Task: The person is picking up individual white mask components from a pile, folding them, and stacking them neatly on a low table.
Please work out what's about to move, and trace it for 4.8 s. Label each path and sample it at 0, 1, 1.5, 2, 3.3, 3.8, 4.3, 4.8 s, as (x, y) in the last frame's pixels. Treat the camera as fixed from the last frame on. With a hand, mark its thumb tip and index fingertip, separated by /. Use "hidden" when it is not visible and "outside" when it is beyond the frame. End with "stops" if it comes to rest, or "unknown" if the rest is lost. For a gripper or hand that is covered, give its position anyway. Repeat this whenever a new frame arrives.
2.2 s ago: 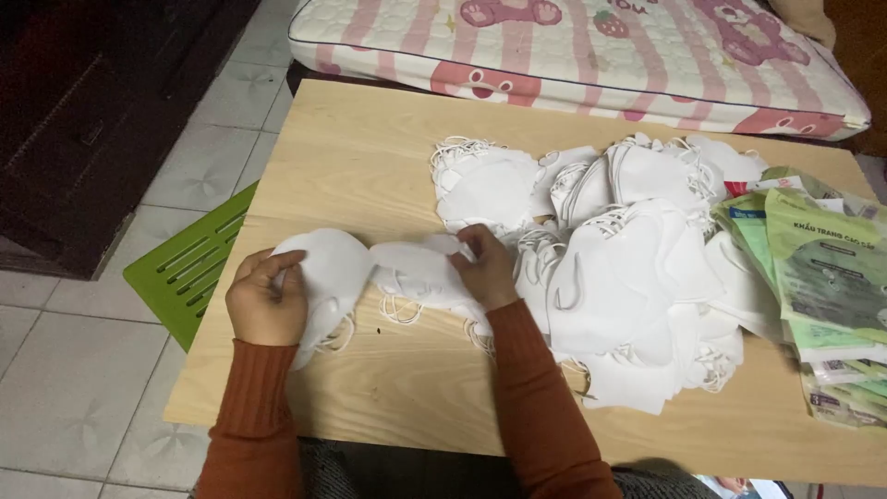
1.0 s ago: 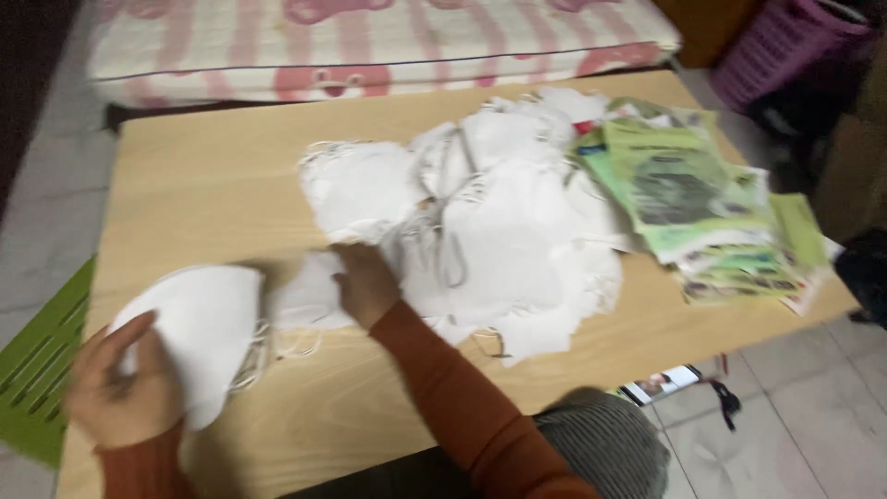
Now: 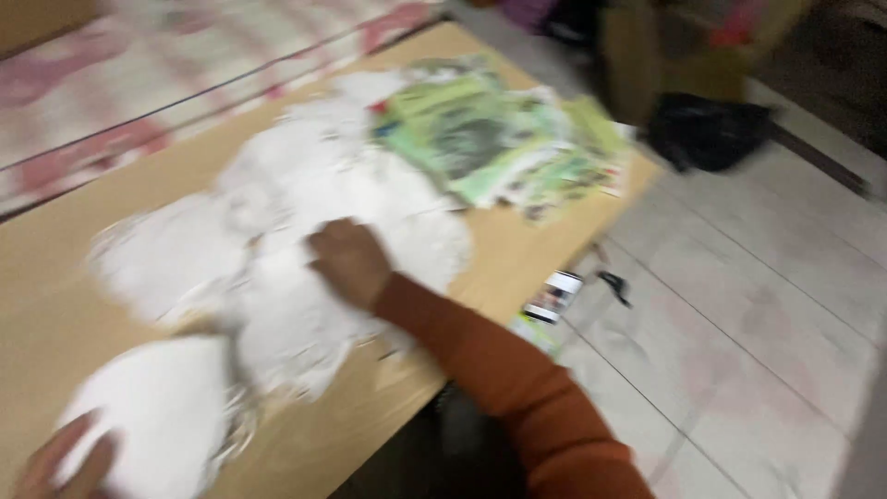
stack of white face masks: (155, 413) (186, 429) (251, 417) (204, 420) (174, 432) (255, 435) (158, 438) (179, 437)
white face mask: (294, 316) (285, 401) (258, 402) hidden hidden hidden hidden hidden
white face mask: hidden hidden (331, 280) (317, 306) (166, 433) hidden hidden hidden
white face mask: hidden hidden hidden hidden (317, 302) (260, 434) (158, 438) (181, 432)
white face mask: hidden hidden hidden hidden hidden (330, 279) (339, 278) (312, 328)
left hand: (124, 462)/(104, 431) (150, 422)/(152, 406) (188, 409)/(186, 402) (153, 423)/(150, 407) (111, 438)/(101, 417) (212, 403)/(215, 397) (82, 452)/(67, 423) (120, 437)/(121, 414)
right hand: (309, 271)/(307, 246) (276, 356)/(259, 320) (275, 335)/(265, 304) (335, 256)/(335, 242) (336, 250)/(335, 238) (259, 374)/(252, 350) (358, 281)/(355, 244) (327, 287)/(304, 260)

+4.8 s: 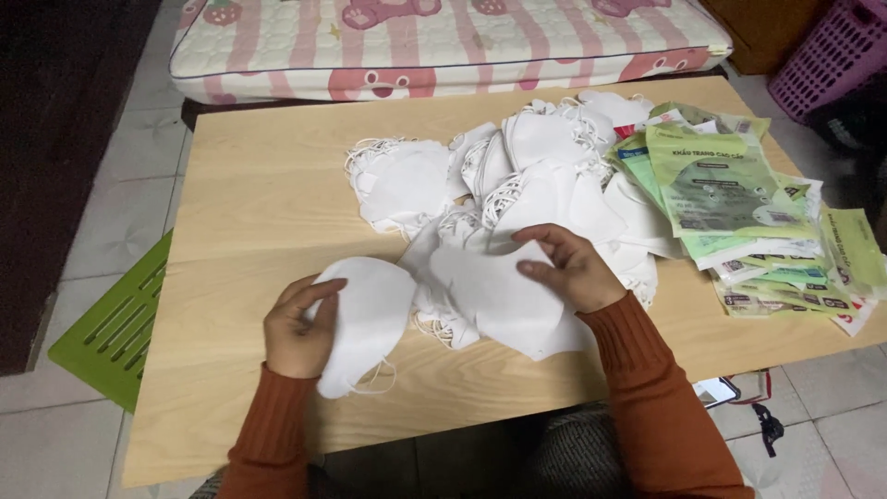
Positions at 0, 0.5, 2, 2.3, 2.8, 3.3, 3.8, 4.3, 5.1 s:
stack of white face masks: (363, 319) (413, 357) (393, 305) (380, 310) (388, 322) (387, 325) (372, 314) (373, 305) (374, 306)
white face mask: (499, 292) (415, 355) hidden hidden hidden hidden hidden hidden hidden
left hand: (331, 295)/(341, 279) (406, 326)/(403, 304) (367, 367)/(355, 295) (383, 349)/(351, 272) (400, 347)/(378, 291) (392, 315)/(372, 279) (359, 286)/(352, 268) (351, 277)/(379, 281) (349, 277)/(379, 278)
right hand: (522, 266)/(514, 234) (421, 324)/(426, 286) (428, 330)/(416, 280) (406, 351)/(413, 272) (396, 351)/(403, 286) (397, 350)/(407, 286) (414, 338)/(413, 288) (425, 323)/(417, 285) (437, 312)/(432, 270)

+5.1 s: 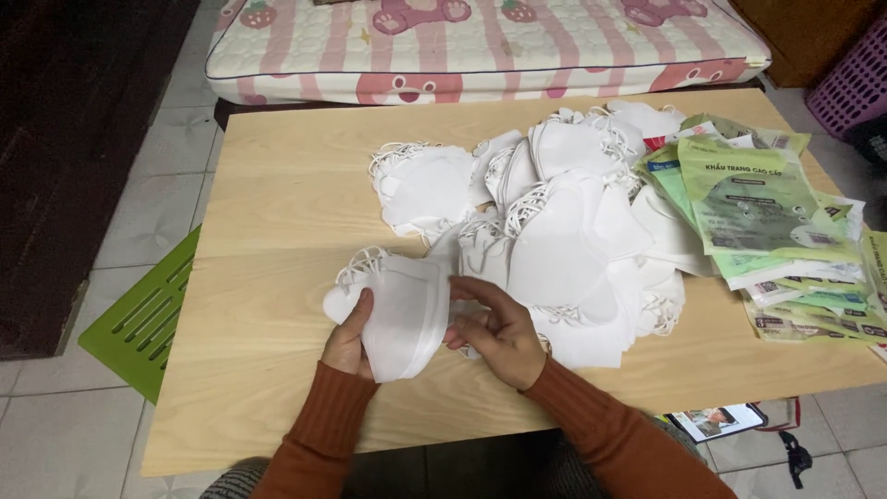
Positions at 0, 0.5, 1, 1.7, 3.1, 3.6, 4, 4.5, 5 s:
right hand: (457, 322)/(455, 279) (451, 326)/(456, 277) (456, 324)/(449, 299) (454, 325)/(449, 294) (456, 322)/(456, 284) (453, 328)/(453, 292) (456, 324)/(457, 284) (455, 325)/(453, 291) (455, 326)/(453, 295)

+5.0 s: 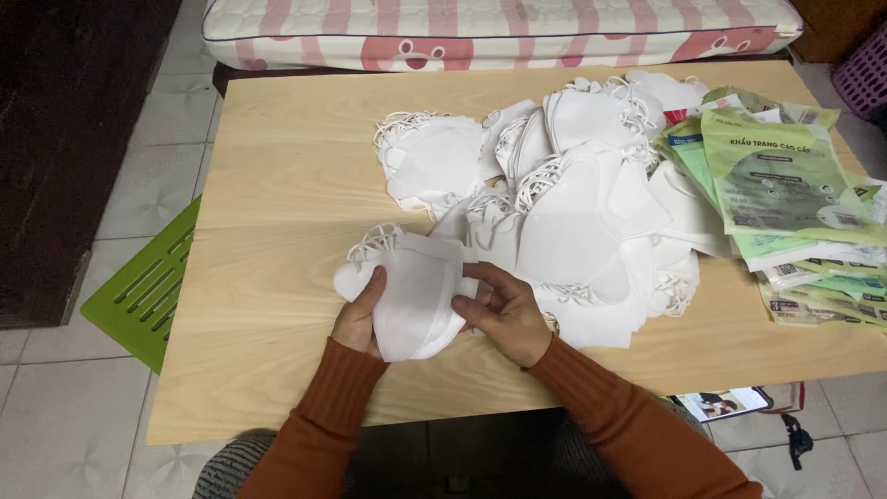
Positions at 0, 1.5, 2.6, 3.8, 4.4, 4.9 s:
stack of white face masks: (409, 292) (406, 290) (428, 296) (408, 331) (389, 304) (397, 311)
left hand: (386, 259)/(415, 258) (381, 264)/(387, 256) (467, 336)/(430, 304) (377, 293)/(361, 277) (385, 289)/(377, 279) (403, 301)/(387, 274)
right hand: (462, 302)/(461, 271) (467, 292)/(481, 232) (451, 322)/(470, 291) (442, 337)/(443, 314) (428, 326)/(427, 298) (451, 308)/(449, 272)

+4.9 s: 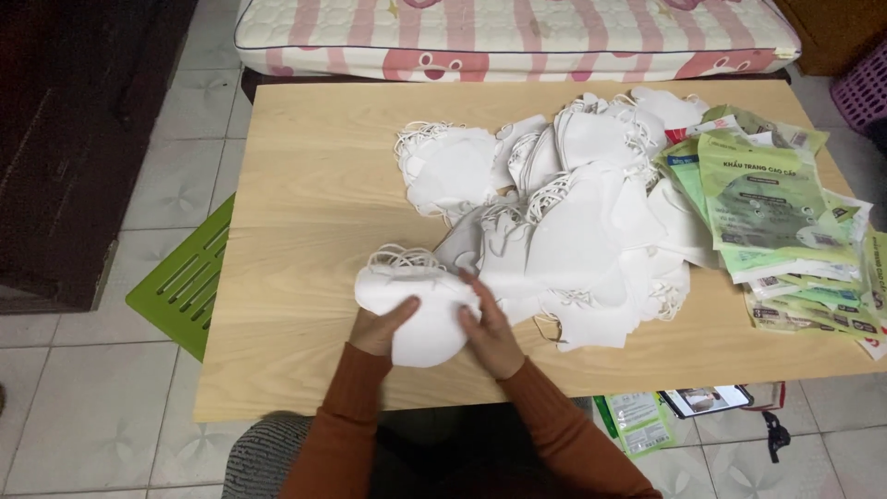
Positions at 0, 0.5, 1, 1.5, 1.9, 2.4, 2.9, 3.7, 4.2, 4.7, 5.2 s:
stack of white face masks: (419, 308) (422, 317) (425, 331) (416, 305) (410, 305) (415, 309) stops
left hand: (427, 300)/(410, 274) (435, 326)/(419, 285) (426, 315)/(434, 310) (417, 296)/(408, 279) (383, 276)/(398, 275) (389, 276)/(408, 276) stops
right hand: (467, 307)/(465, 274) (437, 330)/(447, 291) (438, 339)/(444, 306) (450, 321)/(454, 295) (461, 335)/(457, 299) (472, 308)/(461, 291) (474, 301)/(469, 278) (468, 309)/(461, 290) (460, 316)/(457, 297) (469, 306)/(463, 290) (469, 304)/(468, 277)

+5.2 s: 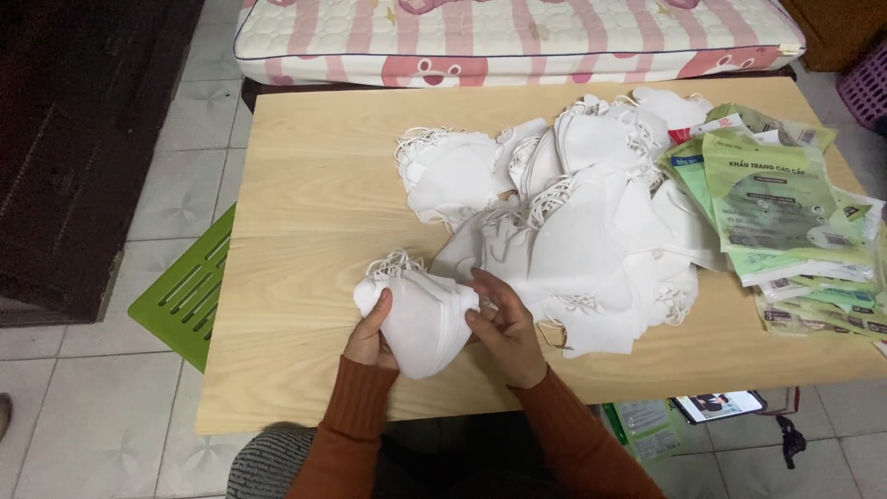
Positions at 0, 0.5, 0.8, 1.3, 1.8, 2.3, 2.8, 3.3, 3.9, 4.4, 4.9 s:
stack of white face masks: (419, 317) (418, 317) (418, 316) (418, 316) (418, 317) (417, 317) (416, 316) (416, 316) (417, 314) (395, 285) (379, 268)
left hand: (390, 286)/(409, 284) (390, 288)/(408, 284) (389, 288)/(407, 283) (388, 288)/(405, 283) (389, 288)/(405, 284) (389, 289)/(405, 284) (389, 290)/(404, 284) (390, 292)/(402, 285) (391, 290)/(400, 286) (369, 263)/(364, 264) (543, 485)/(558, 449)
right hand: (470, 310)/(469, 283) (466, 314)/(463, 289) (468, 313)/(461, 293) (470, 309)/(466, 284) (468, 319)/(466, 295) (463, 326)/(464, 296) (470, 318)/(466, 294) (466, 319)/(464, 290) (464, 318)/(463, 285) (435, 277)/(448, 241) (410, 263)/(408, 239)

